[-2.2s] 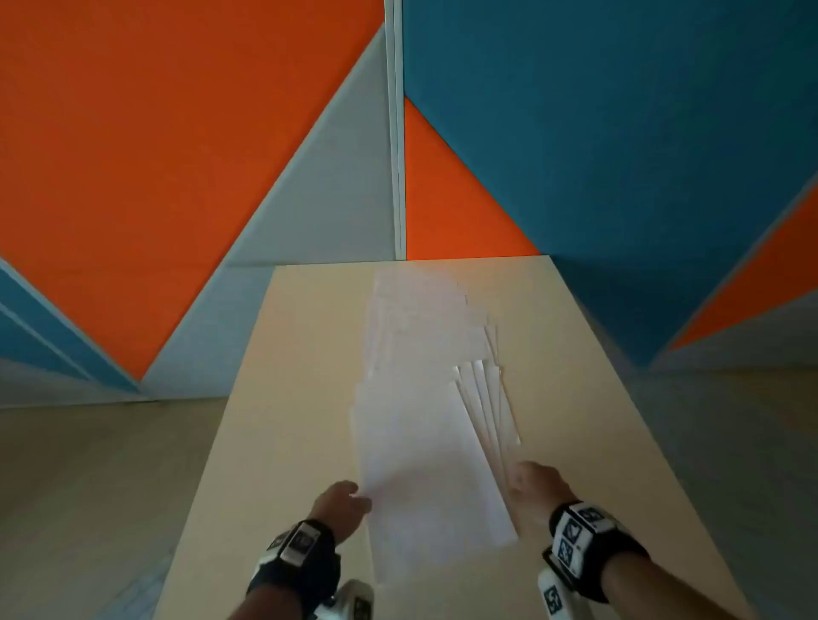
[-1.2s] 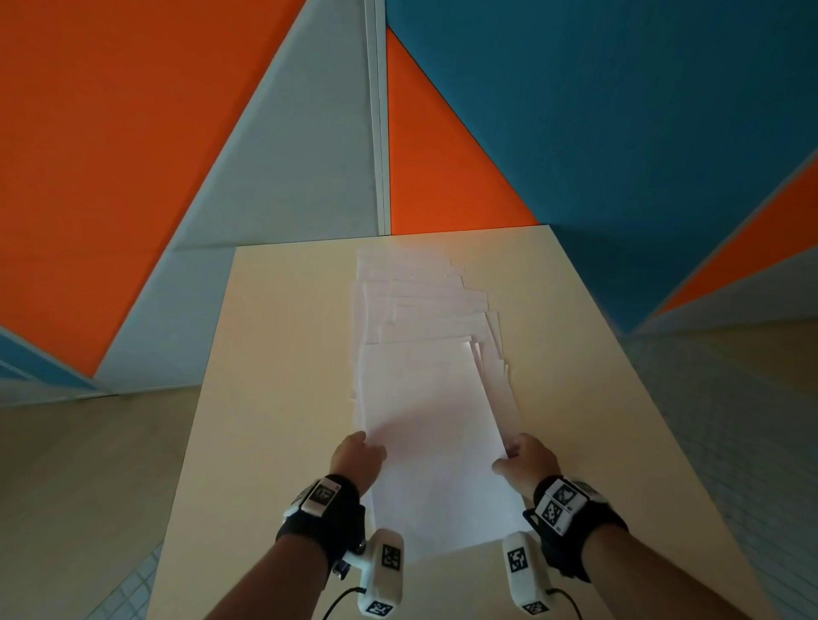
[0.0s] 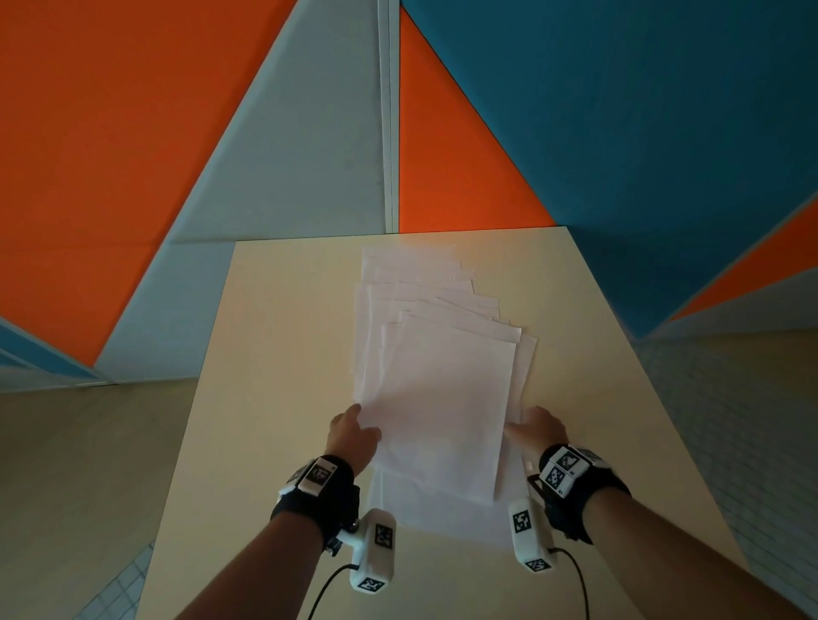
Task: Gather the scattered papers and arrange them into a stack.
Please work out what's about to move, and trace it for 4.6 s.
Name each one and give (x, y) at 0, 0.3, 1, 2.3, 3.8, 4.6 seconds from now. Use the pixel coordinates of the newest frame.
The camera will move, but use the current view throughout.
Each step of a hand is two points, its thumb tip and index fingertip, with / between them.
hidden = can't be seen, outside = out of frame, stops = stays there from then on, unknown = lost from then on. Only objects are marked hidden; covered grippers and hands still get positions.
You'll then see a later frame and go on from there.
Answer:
stack of white paper sheets: (440, 394) (434, 390) (427, 384) (421, 374) stops
left hand: (374, 434)/(359, 406) (362, 430)/(356, 407) (356, 412)/(350, 391) (361, 354)/(353, 334) (374, 373)/(363, 344) (368, 392)/(366, 352)
right hand: (506, 427)/(521, 426) (505, 420)/(510, 416) (491, 402)/(496, 403) (476, 354)/(482, 353) (478, 389)/(483, 387) (469, 374)/(463, 351)

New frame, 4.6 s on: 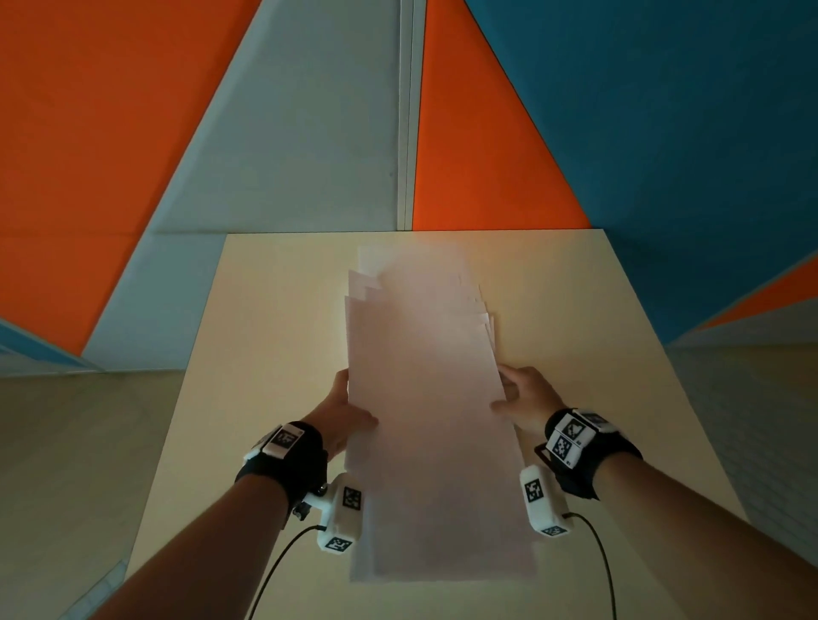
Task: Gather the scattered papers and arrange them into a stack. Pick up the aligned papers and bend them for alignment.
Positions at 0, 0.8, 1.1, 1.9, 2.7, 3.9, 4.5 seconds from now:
stack of white paper sheets: (428, 407) (433, 404) (432, 400) (425, 413) (421, 420) (412, 425) (412, 422)
left hand: (371, 428)/(371, 378) (395, 367)/(388, 360) (397, 349)/(396, 343) (346, 412)/(347, 407) (348, 414)/(366, 402) (351, 420)/(340, 401) (445, 582)/(468, 472)
right hand: (491, 409)/(483, 377) (492, 368)/(501, 361) (470, 386)/(487, 360) (472, 387)/(488, 363) (481, 419)/(489, 411) (471, 391)/(489, 377) (397, 339)/(394, 288)

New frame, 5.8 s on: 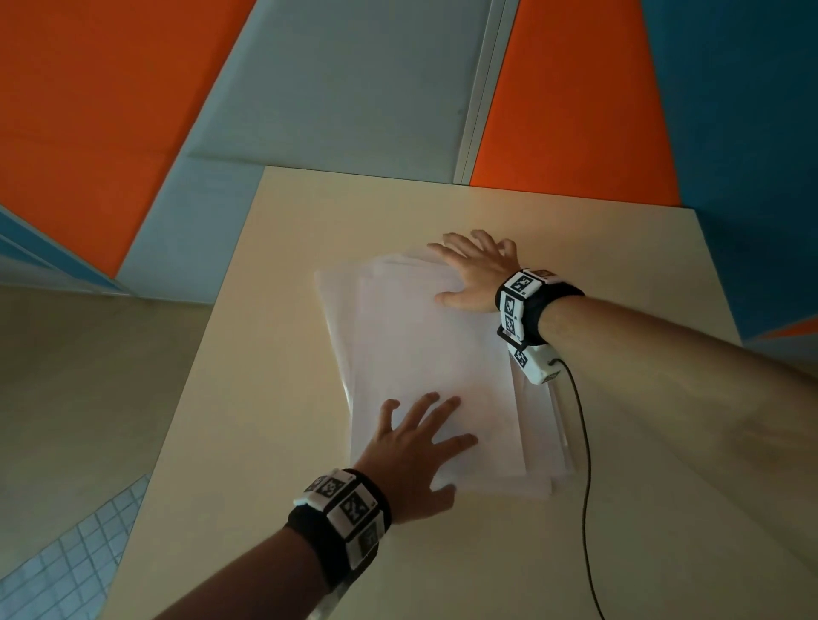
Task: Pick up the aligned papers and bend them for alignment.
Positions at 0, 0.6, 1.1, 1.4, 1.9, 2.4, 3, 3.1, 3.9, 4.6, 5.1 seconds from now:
stack of white paper sheets: (435, 371) (435, 372) (428, 372) (431, 378) (434, 378) (439, 382) (438, 350) (440, 327) (512, 278) (523, 328) (534, 357)
left hand: (455, 483)/(475, 431) (369, 332)/(343, 299) (363, 332)/(336, 324) (364, 338)/(345, 343) (373, 334)/(354, 339) (397, 375)/(398, 338) (390, 348)/(399, 316) (384, 336)/(394, 306) (411, 316)/(424, 291) (445, 347)/(442, 314) (448, 350)/(443, 311)
right hand: (438, 299)/(430, 247) (501, 288)/(509, 294) (507, 320)/(520, 327) (505, 336)/(515, 343) (509, 352)/(516, 346) (508, 358)/(514, 353) (490, 354)/(529, 308) (501, 346)/(542, 296) (592, 345)/(596, 327) (569, 386)/(580, 354) (566, 405)/(580, 368)

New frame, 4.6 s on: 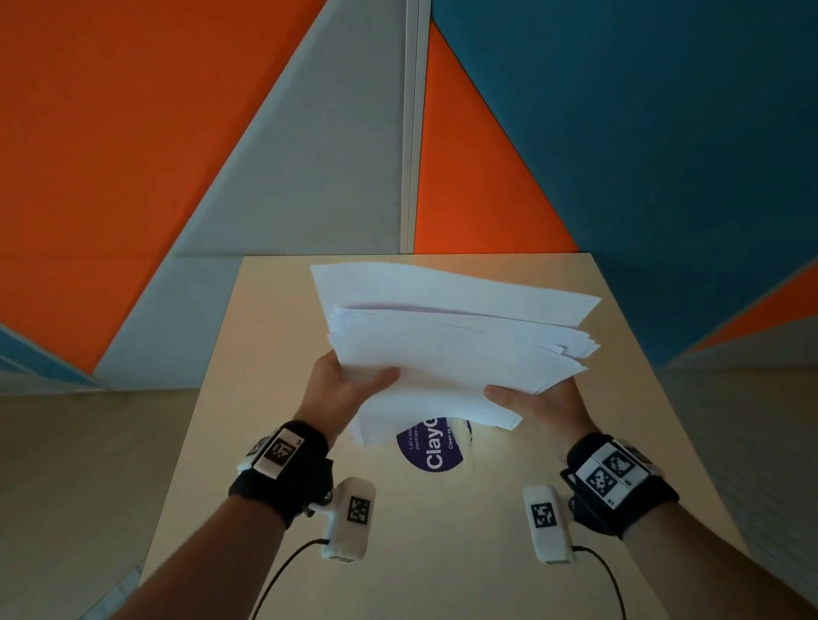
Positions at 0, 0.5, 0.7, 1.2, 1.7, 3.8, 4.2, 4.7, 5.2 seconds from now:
stack of white paper sheets: (450, 352) (459, 371) (459, 361) (455, 374) (455, 382) (448, 384) (453, 390) (460, 372) (454, 393)
left hand: (395, 373)/(389, 349) (396, 374)/(388, 345) (401, 379)/(396, 356) (398, 379)/(394, 362) (351, 321)/(374, 335) (538, 389)/(544, 312) (509, 371)/(508, 365) (393, 346)/(398, 347) (378, 387)/(377, 376)
right hand: (491, 391)/(496, 366) (490, 405)/(497, 376) (487, 404)/(496, 379) (487, 403)/(496, 383) (483, 411)/(494, 389) (484, 412)/(499, 412) (479, 416)/(485, 392) (528, 407)/(541, 400) (514, 408)/(518, 407)

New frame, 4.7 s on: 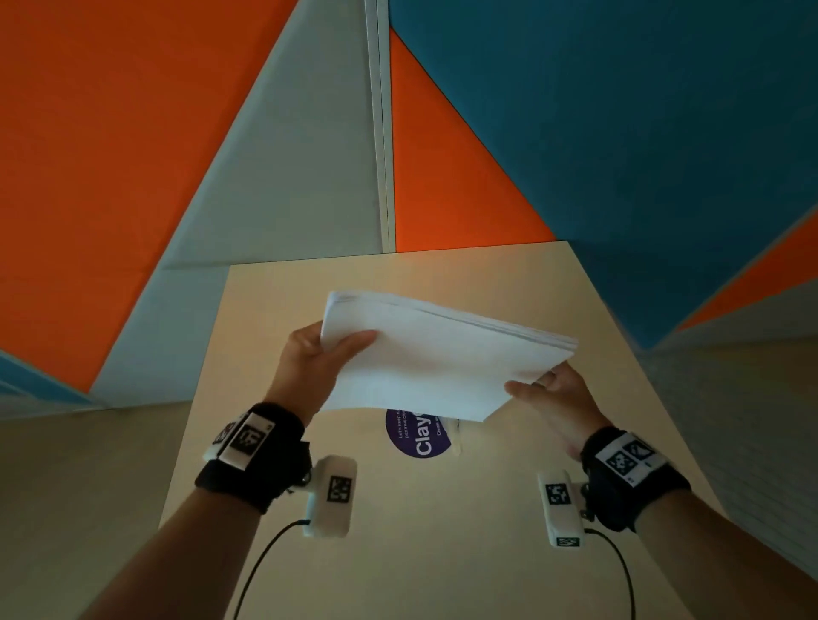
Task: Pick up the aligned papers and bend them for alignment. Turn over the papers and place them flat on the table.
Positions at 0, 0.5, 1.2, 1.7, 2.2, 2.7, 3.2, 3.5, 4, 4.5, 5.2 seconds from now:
stack of white paper sheets: (437, 358) (434, 379) (426, 398) (425, 404) (423, 388) (423, 392) (425, 383) (427, 376) (431, 388) (429, 388) (411, 402)
left hand: (370, 336)/(374, 337) (361, 378)/(359, 367) (338, 351)/(340, 349) (340, 350)/(342, 345) (320, 347)/(331, 339) (354, 387)/(324, 349) (352, 395)/(351, 380) (345, 399)/(352, 386) (347, 422)/(357, 420) (348, 422)/(358, 422) (346, 378)/(365, 363)
right hand: (505, 388)/(517, 381) (492, 390)/(495, 388) (518, 347)/(501, 352) (513, 345)/(501, 352) (490, 374)/(507, 346) (484, 386)/(489, 368) (478, 398)/(485, 382) (482, 397)/(485, 381) (480, 411)/(483, 396) (482, 412)/(487, 392) (462, 368)/(461, 367)

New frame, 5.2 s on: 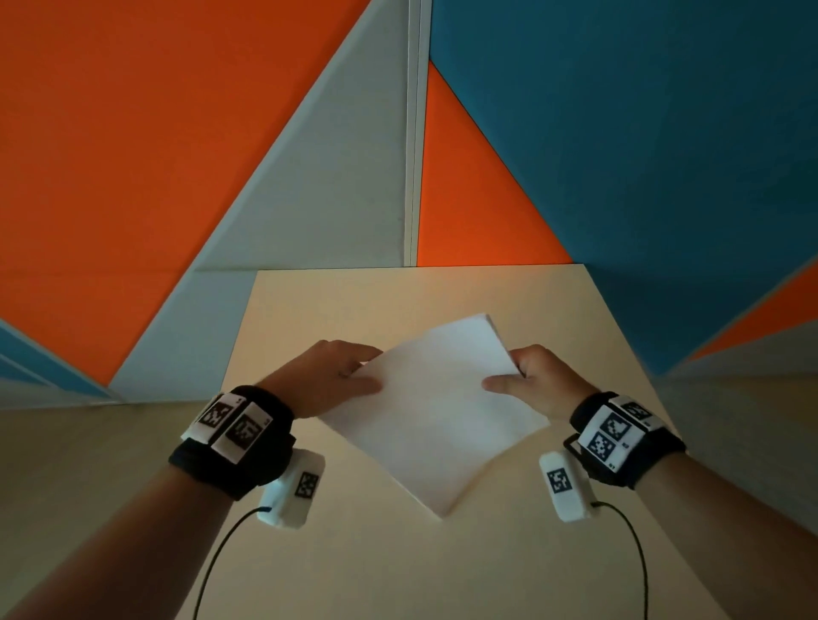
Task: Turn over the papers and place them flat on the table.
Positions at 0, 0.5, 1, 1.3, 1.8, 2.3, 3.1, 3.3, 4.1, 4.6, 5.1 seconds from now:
stack of white paper sheets: (435, 409) (458, 378) (458, 388) (454, 391) (454, 383) (453, 387) (451, 389) (451, 391) (451, 388) stops
left hand: (376, 382)/(393, 369) (413, 382)/(419, 372) (414, 397)/(420, 397) (410, 401)/(414, 401) (407, 387)/(411, 386) (378, 339)/(395, 354) (380, 330)/(393, 351) (377, 334)/(390, 356) (392, 391)/(393, 363) (380, 398)/(393, 394) (376, 406)/(390, 403)
right hand: (484, 380)/(482, 379) (511, 377)/(503, 368) (495, 406)/(492, 397) (489, 414)/(487, 403) (490, 410)/(488, 407) (489, 399)/(495, 378) (548, 342)/(518, 354) (550, 342)/(521, 352) (499, 373)/(503, 358) (503, 412)/(526, 441) (495, 410)/(496, 406)

